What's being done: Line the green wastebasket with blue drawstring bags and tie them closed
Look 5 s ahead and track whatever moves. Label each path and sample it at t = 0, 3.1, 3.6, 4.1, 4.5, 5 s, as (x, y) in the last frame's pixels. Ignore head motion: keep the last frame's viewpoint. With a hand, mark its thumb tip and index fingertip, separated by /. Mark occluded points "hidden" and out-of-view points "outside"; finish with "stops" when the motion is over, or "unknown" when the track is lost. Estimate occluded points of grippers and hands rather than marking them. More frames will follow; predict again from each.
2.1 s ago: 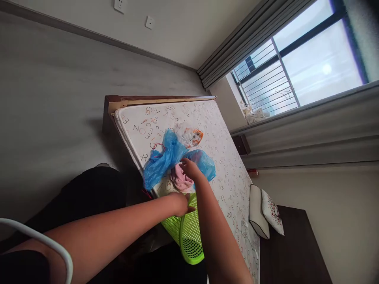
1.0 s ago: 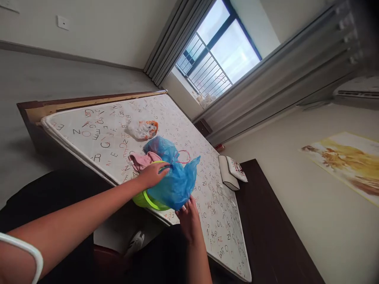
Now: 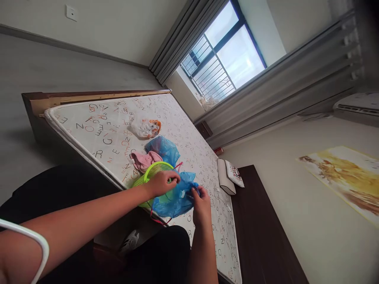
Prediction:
blue drawstring bag: (176, 197) (158, 194) (152, 207) (157, 192) (156, 193) (155, 199)
left hand: (176, 181)/(181, 181) (158, 171)/(160, 168) (150, 196)/(149, 200) (145, 170)/(145, 169) (153, 168)/(156, 164) (156, 167)/(155, 167)
right hand: (192, 187)/(193, 188) (173, 206)/(169, 209) (168, 214)/(167, 219) (186, 199)/(188, 194) (183, 189)/(182, 191) (184, 189)/(181, 192)

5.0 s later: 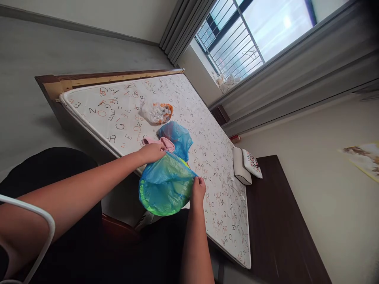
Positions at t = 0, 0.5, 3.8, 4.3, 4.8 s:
green mesh wastebasket: (166, 184) (166, 184) (174, 173) (174, 169) (174, 168)
blue drawstring bag: (166, 185) (165, 186) (172, 172) (170, 167) (167, 165)
left hand: (167, 153)/(167, 153) (168, 151)/(167, 154) (166, 179)/(171, 175) unknown
right hand: (196, 177)/(193, 179) (198, 175)/(194, 179) (182, 182)/(184, 173) (187, 177)/(184, 171) (188, 176)/(183, 172)

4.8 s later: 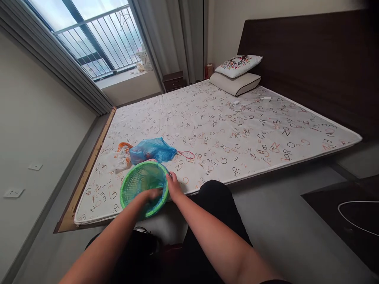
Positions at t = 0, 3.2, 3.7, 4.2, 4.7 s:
green mesh wastebasket: (144, 188) (153, 180) (118, 197) (87, 214) (56, 232)
blue drawstring bag: (145, 188) (142, 187) (131, 193) (136, 193) (131, 191)
white and orange plastic bag: (121, 157) (141, 182) (132, 193) stops
left hand: (166, 188)/(166, 187) (161, 180)/(161, 179) (99, 205)/(96, 201) (118, 203)/(121, 203) (101, 209)/(104, 206)
right hand: (167, 174)/(167, 173) (160, 174)/(162, 170) (152, 180)/(154, 175) (153, 183)/(154, 177) (147, 176)/(152, 171)

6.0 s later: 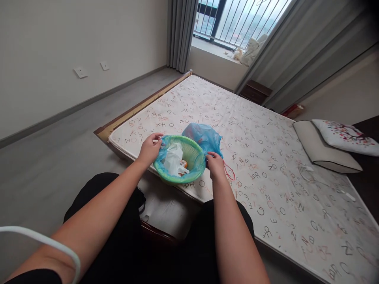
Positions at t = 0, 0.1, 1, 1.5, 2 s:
blue drawstring bag: (179, 162) (181, 162) (184, 169) (183, 167) (183, 166)
left hand: (162, 140)/(163, 136) (166, 142)/(167, 137) (172, 144)/(174, 144) (177, 149)/(176, 147) (170, 145)/(169, 143)

